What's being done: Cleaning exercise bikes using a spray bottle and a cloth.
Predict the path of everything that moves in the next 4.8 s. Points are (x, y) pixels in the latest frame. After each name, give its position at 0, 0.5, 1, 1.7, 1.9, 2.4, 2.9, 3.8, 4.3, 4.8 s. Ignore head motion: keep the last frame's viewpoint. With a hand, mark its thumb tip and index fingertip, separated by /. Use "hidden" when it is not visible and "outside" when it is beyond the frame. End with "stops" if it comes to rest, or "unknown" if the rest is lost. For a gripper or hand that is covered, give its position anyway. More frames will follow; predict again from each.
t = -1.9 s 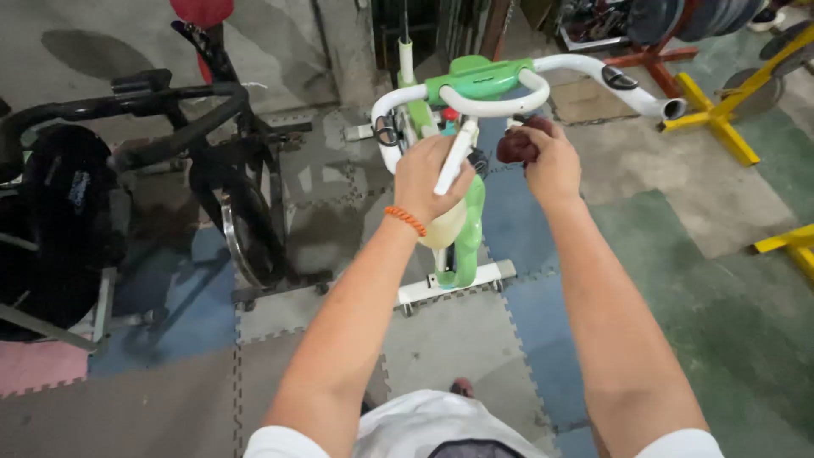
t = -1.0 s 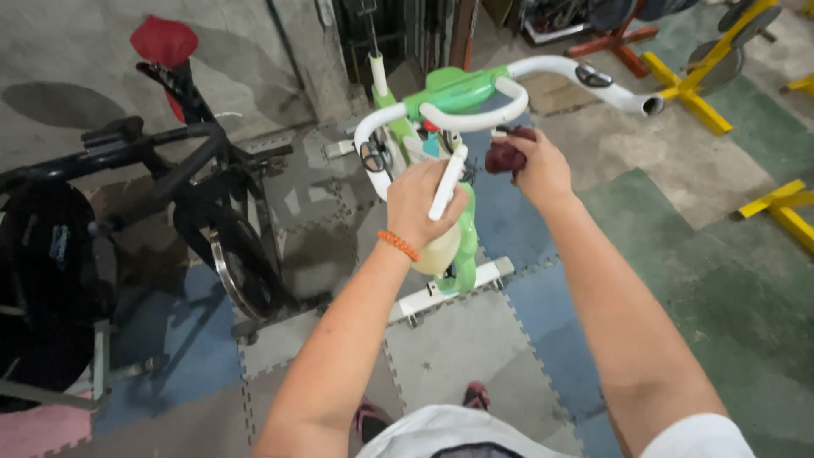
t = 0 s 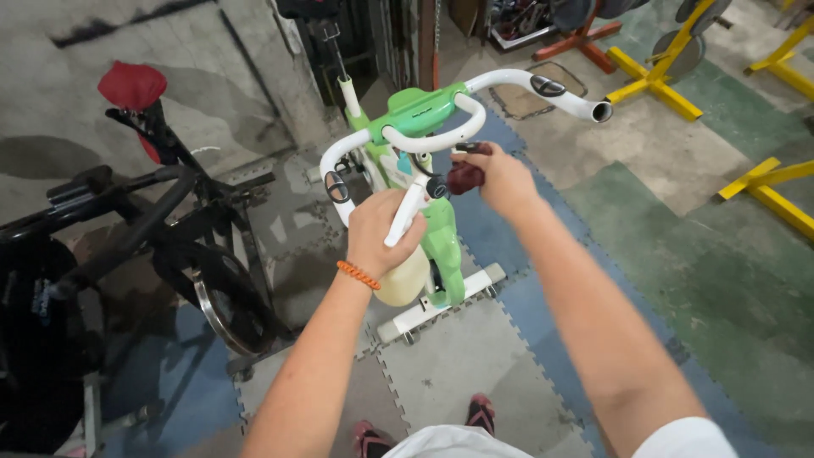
pale yellow spray bottle with white trigger: (404, 252) (408, 250) (413, 251) (425, 246) (426, 248) (416, 252) (460, 251) (450, 233) (450, 249) (455, 255)
maroon cloth: (466, 173) (501, 203) (480, 154) (487, 148) (501, 162) (477, 230) (414, 166) (375, 197) (363, 199) (380, 210)
left hand: (423, 219)/(417, 207) (425, 210)/(418, 196) (431, 215)/(425, 201) (439, 211)/(430, 194) (443, 216)/(435, 194) (440, 221)/(435, 200) (480, 227)/(463, 204) (461, 226)/(456, 200) (459, 237)/(458, 203) (461, 232)/(458, 225)
right hand: (486, 179)/(457, 161) (494, 204)/(492, 195) (451, 182)/(475, 134) (467, 167)/(487, 142) (481, 176)/(505, 160) (465, 226)/(463, 222) (405, 176)/(394, 158) (381, 202)/(354, 193) (372, 202)/(341, 195) (393, 212)/(362, 205)

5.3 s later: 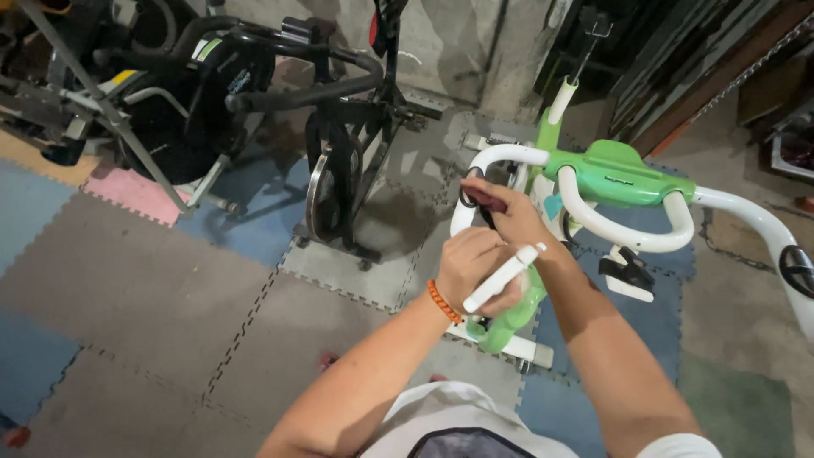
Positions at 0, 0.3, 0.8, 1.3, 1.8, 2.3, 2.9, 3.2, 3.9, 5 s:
pale yellow spray bottle with white trigger: (499, 285) (507, 291) (509, 287) (499, 297) (669, 387) (789, 408) (806, 394) (799, 387) (809, 382) outside
maroon cloth: (485, 200) (496, 225) (562, 314) (652, 368) outside outside outside (797, 277) outside (790, 268)
left hand: (525, 281)/(522, 254) (526, 279)/(522, 252) (530, 269)/(534, 245) (528, 282)/(552, 263) (714, 396)/(755, 382) outside outside outside outside outside
right hand: (491, 216)/(460, 185) (483, 240)/(474, 212) (565, 299)/(568, 286) (636, 345)/(661, 338) outside outside (809, 296)/(798, 266) (801, 294)/(774, 264) (805, 310)/(792, 279) (806, 288)/(767, 249)

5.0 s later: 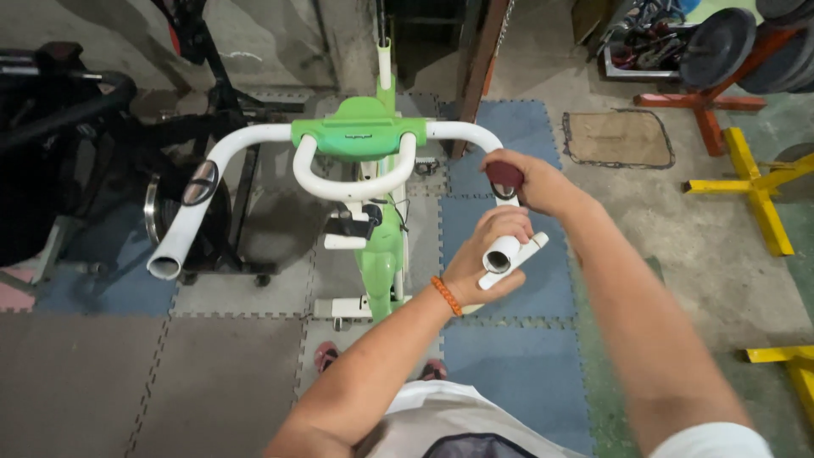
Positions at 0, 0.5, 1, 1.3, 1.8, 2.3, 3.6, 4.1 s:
pale yellow spray bottle with white trigger: (493, 276) (488, 294) (331, 341) (166, 382) outside outside outside outside
maroon cloth: (504, 174) (435, 263) (374, 342) (269, 353) (78, 266) outside (15, 187) (84, 163)
left hand: (516, 266)/(525, 243) (523, 288)/(528, 238) (352, 324)/(361, 274) (189, 347)/(179, 299) outside outside outside outside
right hand: (521, 188)/(481, 163) (468, 216)/(471, 174) (327, 263)/(321, 225) (228, 300)/(222, 260) (45, 251)/(80, 214) outside outside/(18, 155) (56, 132)/(79, 137)

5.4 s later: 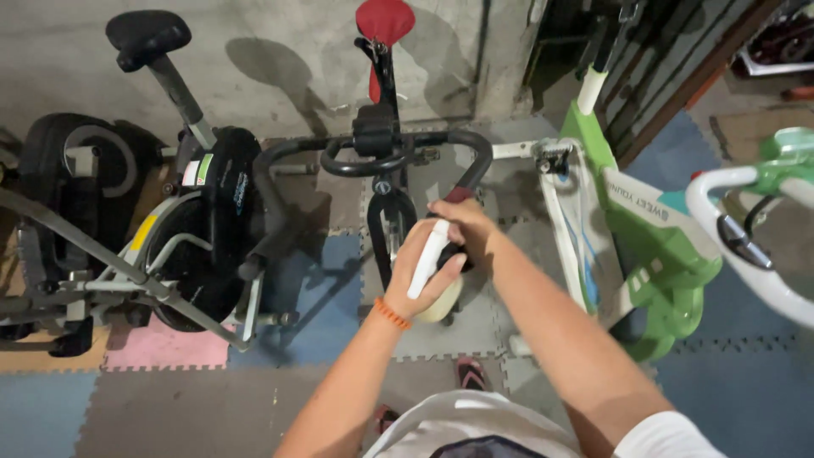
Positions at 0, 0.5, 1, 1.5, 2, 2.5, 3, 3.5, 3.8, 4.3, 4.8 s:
pale yellow spray bottle with white trigger: (436, 282) (445, 268) (444, 271) (437, 265) (431, 248) (416, 241) (411, 241) (414, 243) (420, 246) stops
maroon cloth: (458, 200) (495, 178) (458, 194) (463, 158) (456, 176) (463, 171) (477, 154) (452, 144) (421, 133) (440, 142) (471, 138)
left hand: (465, 259)/(458, 239) (473, 237)/(455, 226) (476, 244)/(458, 226) (467, 241)/(449, 222) (467, 230)/(452, 211) (455, 246)/(448, 214) (439, 211)/(451, 220) (433, 213)/(447, 223) (437, 212)/(449, 219) (443, 206)/(459, 215) (441, 214)/(453, 214)
right hand: (434, 200)/(453, 239) (495, 188)/(496, 173) (439, 195)/(450, 204) (455, 149)/(462, 156) (452, 179)/(442, 172) (442, 187)/(466, 155) (473, 163)/(487, 131) (458, 150)/(447, 140) (434, 140)/(413, 126) (421, 153)/(429, 150) (467, 152)/(492, 144)

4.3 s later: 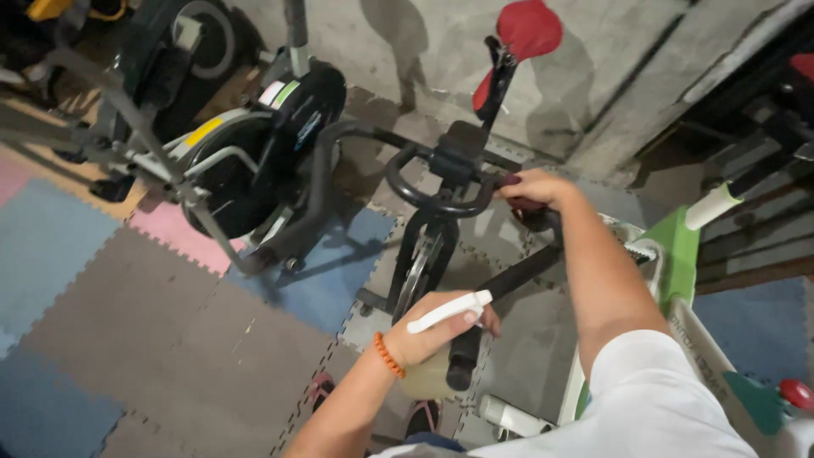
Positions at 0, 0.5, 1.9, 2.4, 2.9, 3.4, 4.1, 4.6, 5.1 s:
pale yellow spray bottle with white trigger: (439, 346) (434, 342) (314, 196) (337, 148) (350, 161) (355, 168) (350, 169) (345, 178) (346, 179)
maroon cloth: (519, 197) (554, 206) (458, 203) (436, 170) (416, 140) (426, 172) (497, 225) (500, 198) (502, 170)
left hand: (480, 316)/(493, 328) (474, 317)/(487, 320) (335, 161)/(345, 137) (336, 116)/(348, 100) (364, 145)/(378, 124) (377, 152)/(390, 137) (373, 155)/(389, 147) (371, 164)/(381, 153) (376, 167)/(384, 155)
right hand: (492, 200)/(503, 198) (542, 219)/(573, 222) (413, 172)/(422, 181) (403, 157)/(417, 159) (408, 156)/(419, 164) (406, 170)/(432, 164) (480, 210)/(504, 216) (501, 187)/(513, 193) (497, 168)/(509, 182)

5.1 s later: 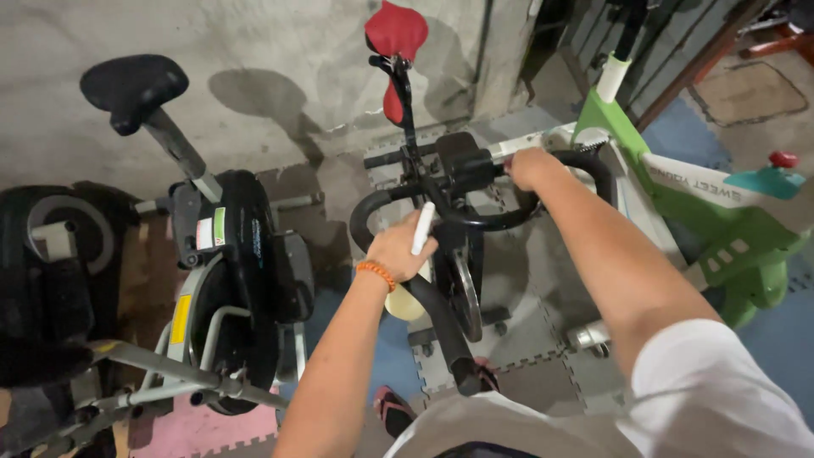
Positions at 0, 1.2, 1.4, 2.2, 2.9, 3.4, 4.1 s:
maroon cloth: (509, 165) (447, 144) (439, 153) (447, 142) (459, 167) stops
left hand: (432, 242)/(422, 226) (427, 240)/(423, 217) (427, 246)/(421, 219) (424, 244)/(421, 218) (429, 240)/(425, 220) (435, 233)/(427, 213) (437, 235)/(428, 210)
right hand: (507, 167)/(518, 170) (424, 167)/(423, 161) (446, 159)/(440, 158) (443, 142)/(458, 146) (484, 195)/(461, 147) (451, 181)/(437, 149) (463, 179)/(450, 151)

